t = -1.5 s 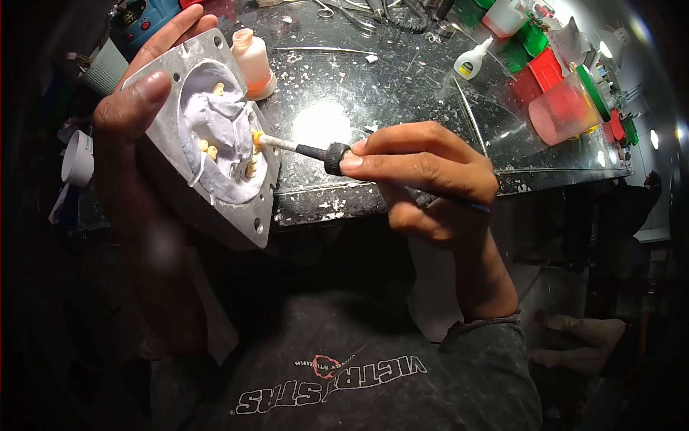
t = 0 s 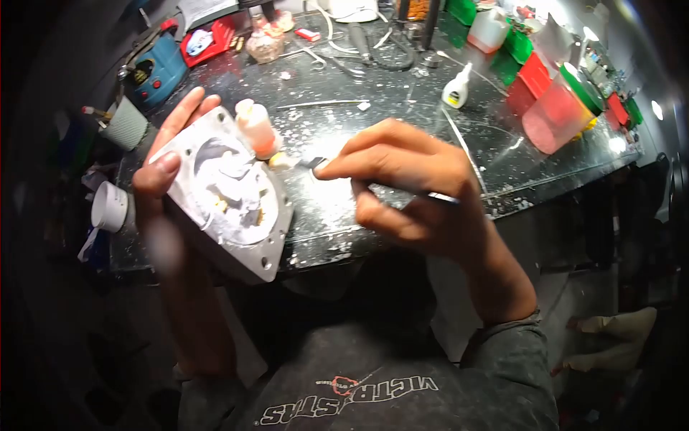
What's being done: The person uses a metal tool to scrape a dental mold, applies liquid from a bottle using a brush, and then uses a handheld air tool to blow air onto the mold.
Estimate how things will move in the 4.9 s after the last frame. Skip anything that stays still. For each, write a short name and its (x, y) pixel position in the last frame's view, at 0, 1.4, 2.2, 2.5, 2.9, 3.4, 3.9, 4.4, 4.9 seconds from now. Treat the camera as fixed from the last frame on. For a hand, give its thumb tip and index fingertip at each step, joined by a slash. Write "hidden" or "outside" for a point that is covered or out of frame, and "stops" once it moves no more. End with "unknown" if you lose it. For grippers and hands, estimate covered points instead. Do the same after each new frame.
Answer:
metal dental mold with plaster and yellow teeth: (224, 194) (323, 268) (241, 233) (242, 231) (254, 241) (253, 275) (224, 219) (216, 222) (214, 218)
black-handled brush with bottle cap: (326, 169) outside (296, 205) (281, 223) (319, 119) (219, 160) (341, 265) (321, 253) (293, 283)
left hand: (159, 145)/(201, 92) (200, 204)/(319, 167) (139, 267)/(210, 183) (134, 253)/(207, 170) (136, 220)/(202, 164) (137, 226)/(200, 165) (123, 230)/(206, 149) (121, 234)/(200, 140) (124, 239)/(178, 147)
right hand: (367, 188)/(328, 171) (436, 43)/outside (330, 225)/(322, 175) (303, 235)/(325, 205) (267, 213)/(270, 178) (247, 240)/(258, 165) (286, 286)/(284, 273) (303, 283)/(289, 273) (328, 308)/(315, 277)

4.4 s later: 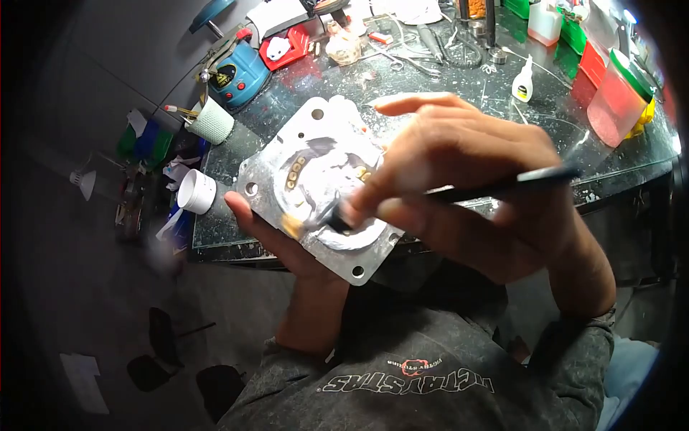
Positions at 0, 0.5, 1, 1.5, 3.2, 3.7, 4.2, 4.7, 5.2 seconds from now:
metal dental mold with plaster and yellow teeth: (320, 189) (319, 184) (315, 192) (361, 165) (442, 141) (454, 156) (473, 338) (462, 298) (435, 306)
black-handled brush with bottle cap: (415, 199) (388, 231) (386, 173) (548, 226) (343, 56) (339, 82) (339, 82) hidden hidden
metal air blow gun with hose: hidden hidden hidden hidden hidden hidden hidden (635, 253) (489, 378)
left hand: (221, 202)/(303, 125) (224, 205)/(283, 129) (224, 213)/(288, 135) (276, 168)/(329, 126) (303, 262)/(279, 206) (426, 267)/(470, 266) (427, 269)/(482, 296) (434, 263)/(459, 271) (425, 269)/(444, 274)
right hand: (403, 211)/(392, 204) (419, 240)/(408, 222) (423, 173)/(413, 155) (588, 242)/(568, 216) (322, 46)/(327, 35) (452, 188)/(456, 91) (613, 237)/(624, 222) (649, 248)/(642, 232) (478, 382)/(493, 367)

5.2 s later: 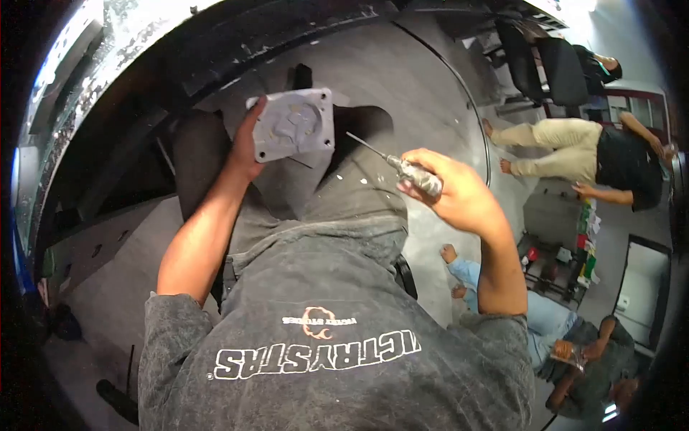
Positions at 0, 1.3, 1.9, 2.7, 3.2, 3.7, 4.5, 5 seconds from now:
metal dental mold with plaster and yellow teeth: (292, 125) (277, 121) (278, 123) (277, 122) (274, 118) (271, 124) (271, 120) (271, 114)
metal air blow gun with hose: (416, 176) (360, 158) (339, 169) (321, 159) (338, 145) (352, 145) (367, 139) (365, 135)
left hand: (259, 97)/(285, 101) (248, 90)/(283, 94) (247, 90)/(282, 93) (242, 90)/(286, 92) (243, 89)/(281, 91) (241, 92)/(281, 92) stops
right hand: (405, 186)/(410, 162) (339, 172)/(346, 147) (320, 184)/(329, 159) (302, 172)/(310, 147) (322, 159)/(327, 133) (328, 156)/(340, 135) (344, 148)/(354, 129) (344, 146)/(354, 130)

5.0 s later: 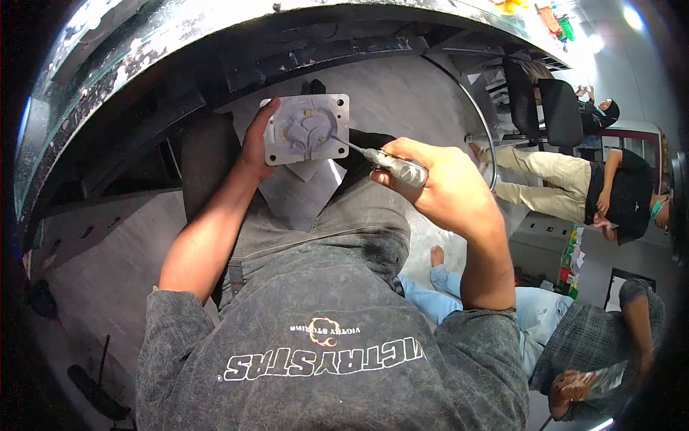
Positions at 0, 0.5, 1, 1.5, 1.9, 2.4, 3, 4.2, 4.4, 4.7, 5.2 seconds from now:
metal air blow gun with hose: (398, 168) (398, 178) (395, 178) (397, 175) (397, 169) (395, 162) (377, 158) (356, 161) (354, 165) (352, 167) (353, 170)
right hand: (378, 175)/(387, 161) (379, 188)/(388, 173) (373, 187)/(385, 171) (374, 182)/(385, 165) (374, 173)/(386, 157) (372, 167)/(385, 151) (357, 162)/(367, 144) (334, 170)/(347, 150) (333, 170)/(346, 150) (332, 176)/(343, 159) (338, 182)/(345, 160)

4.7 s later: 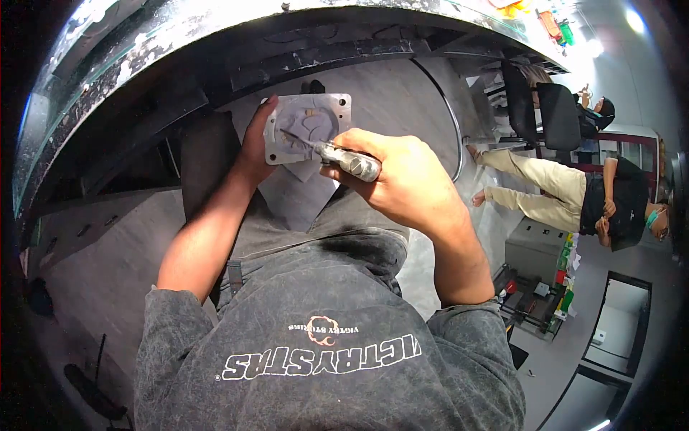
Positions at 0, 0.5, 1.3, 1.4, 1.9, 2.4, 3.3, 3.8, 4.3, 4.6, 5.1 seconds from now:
metal air blow gun with hose: (350, 161) (351, 165) (352, 164) (350, 164) (347, 159) (346, 155) (352, 167) (366, 176) (381, 154) (379, 151) (385, 148)
right hand: (331, 169)/(341, 153) (337, 176)/(343, 154) (341, 167)/(345, 156) (343, 167)/(345, 156) (334, 171)/(342, 149) (337, 161)/(340, 143) (342, 173)/(346, 158) (363, 180)/(360, 165) (364, 161)/(374, 141) (363, 157)/(374, 136) (369, 155)/(376, 136)

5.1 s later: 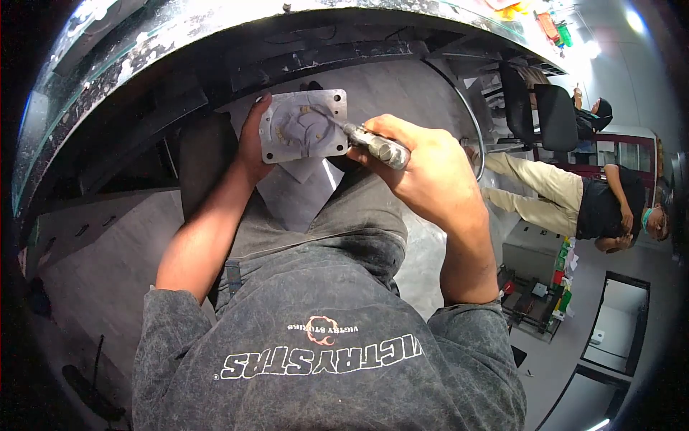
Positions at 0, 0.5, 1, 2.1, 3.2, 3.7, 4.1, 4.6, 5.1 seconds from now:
metal air blow gun with hose: (380, 148) (379, 147) (368, 142) (369, 166) (383, 172) (389, 166) (385, 163) (386, 153) (385, 151)
right hand: (364, 154)/(371, 135) (359, 153)/(369, 136) (351, 150)/(360, 129) (351, 174)/(363, 150) (366, 177)/(373, 162) (372, 173)/(381, 151) (366, 170)/(379, 150) (365, 161)/(376, 144) (364, 156)/(377, 142)

